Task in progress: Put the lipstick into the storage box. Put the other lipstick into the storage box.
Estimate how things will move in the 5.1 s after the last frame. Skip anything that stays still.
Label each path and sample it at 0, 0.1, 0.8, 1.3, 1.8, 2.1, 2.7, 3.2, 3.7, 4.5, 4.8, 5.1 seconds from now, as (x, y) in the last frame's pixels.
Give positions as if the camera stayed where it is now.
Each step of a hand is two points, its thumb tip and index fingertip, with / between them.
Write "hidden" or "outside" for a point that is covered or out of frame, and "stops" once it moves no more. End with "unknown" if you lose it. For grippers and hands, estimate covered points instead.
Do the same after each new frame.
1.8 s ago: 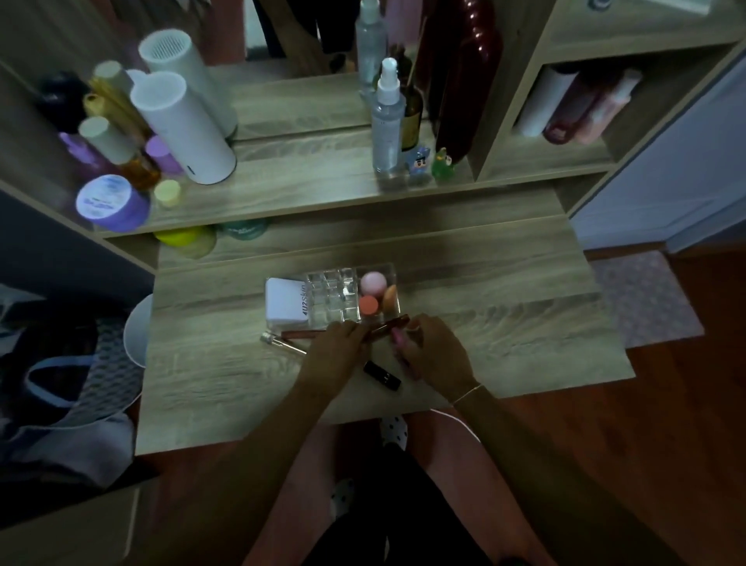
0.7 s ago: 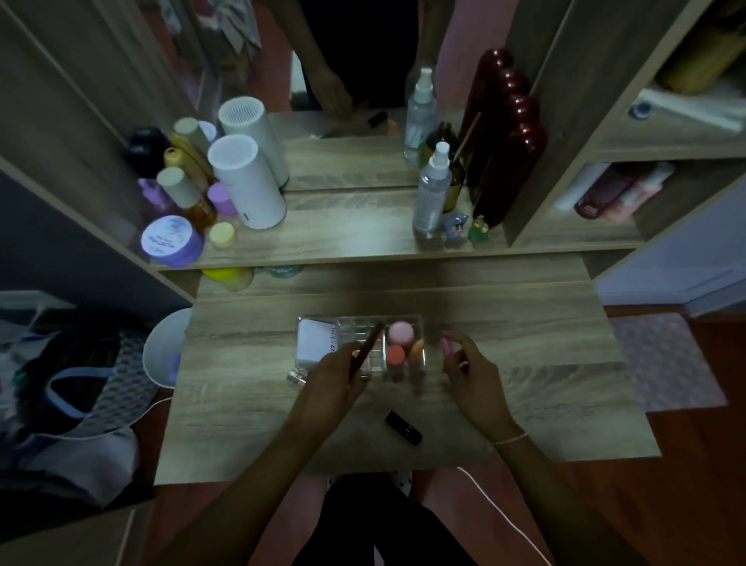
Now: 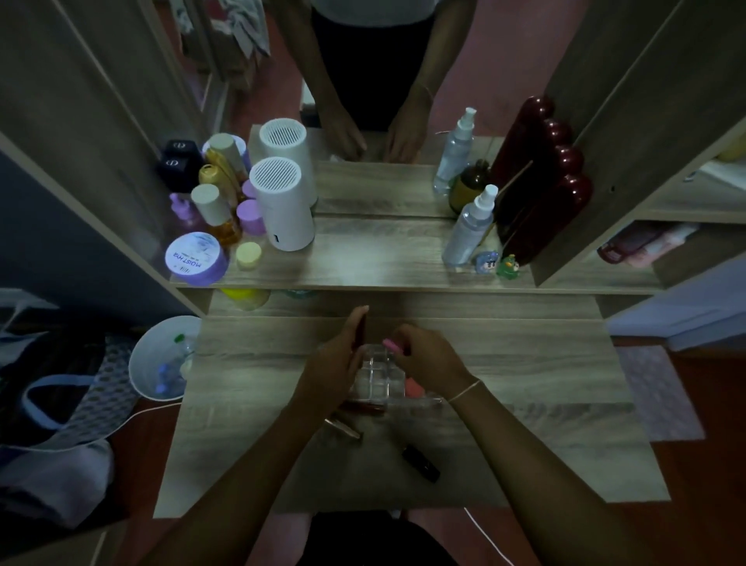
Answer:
brown lip gloss tube: (359, 331) (362, 330) (361, 346) stops
dark red lip gloss tube: (364, 406) (364, 406) (364, 406) (364, 406) (364, 406) (364, 406) (341, 420) (339, 423) (412, 397) (415, 352) (407, 344) (401, 345)
rose-gold tube with clear cap: (343, 427) (343, 427) (343, 427) (343, 427) (343, 427) (343, 427) (282, 432) (271, 424) (343, 358) (360, 367) (355, 367) (352, 370)
left hand: (365, 346)/(359, 302) (364, 342)/(363, 300) (360, 353)/(361, 342) (361, 357)/(361, 336) (336, 400)/(314, 367) (319, 424)/(296, 411) (297, 424)/(272, 406) (285, 414)/(260, 391) (359, 366)/(334, 326) (370, 369)/(364, 365) (370, 369)/(360, 358) (363, 374)/(354, 361)
right hand: (389, 345)/(392, 346) (386, 347)/(396, 348) (381, 351)/(381, 344) (382, 356)/(382, 339) (397, 388)/(396, 363) (394, 417)/(390, 406) (362, 422)/(356, 409) (332, 436)/(327, 403) (402, 399)/(402, 357) (407, 354)/(412, 343) (401, 358)/(400, 344) (398, 360)/(395, 349)

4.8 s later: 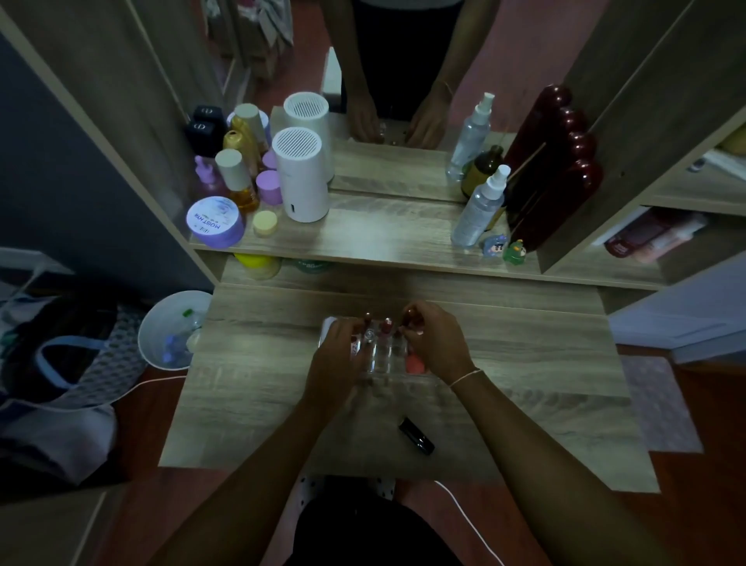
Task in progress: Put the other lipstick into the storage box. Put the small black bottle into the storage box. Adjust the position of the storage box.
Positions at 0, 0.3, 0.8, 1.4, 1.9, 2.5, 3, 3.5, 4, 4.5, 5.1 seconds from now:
small black bottle: (416, 435) (416, 435) (416, 435) (413, 433) (399, 371) (388, 346) (383, 347) stops
left hand: (373, 340)/(364, 330) (367, 344)/(358, 332) (351, 384)/(356, 368) (359, 431)/(359, 397) (359, 430)/(361, 392) (358, 430)/(361, 393) (358, 429)/(360, 394) (359, 429)/(361, 393) (344, 423)/(348, 395) (334, 387)/(316, 351) (333, 394)/(316, 355)
right hand: (404, 333)/(404, 319) (400, 335)/(399, 324) (405, 335)/(405, 310) (399, 444)/(408, 408) (391, 375)/(401, 362) (387, 358)/(385, 340) (386, 358)/(388, 344) (387, 355)/(388, 341) (396, 378)/(399, 376) (423, 378)/(445, 357) (430, 374)/(441, 357)

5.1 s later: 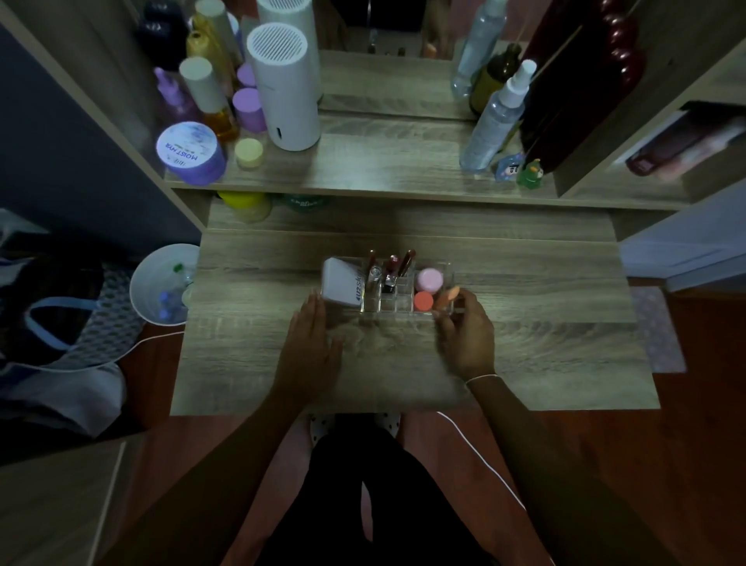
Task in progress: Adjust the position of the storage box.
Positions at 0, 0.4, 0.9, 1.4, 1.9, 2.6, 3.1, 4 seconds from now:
clear acrylic storage box: (388, 288) (388, 288) (388, 288) (388, 288) (388, 288) (399, 289) (462, 287) (518, 264)
left hand: (340, 337)/(318, 299) (336, 329)/(319, 282) (369, 312)/(371, 266) (371, 313)/(365, 267) (341, 335)/(317, 295) (343, 308)/(337, 284) (412, 304)/(404, 278) (488, 282)/(468, 264)
right hand: (438, 311)/(449, 293) (409, 327)/(412, 326) (392, 284)/(394, 277) (397, 286)/(397, 275) (424, 336)/(446, 305) (453, 315)/(459, 306) (518, 318)/(525, 314) (580, 281)/(580, 278)

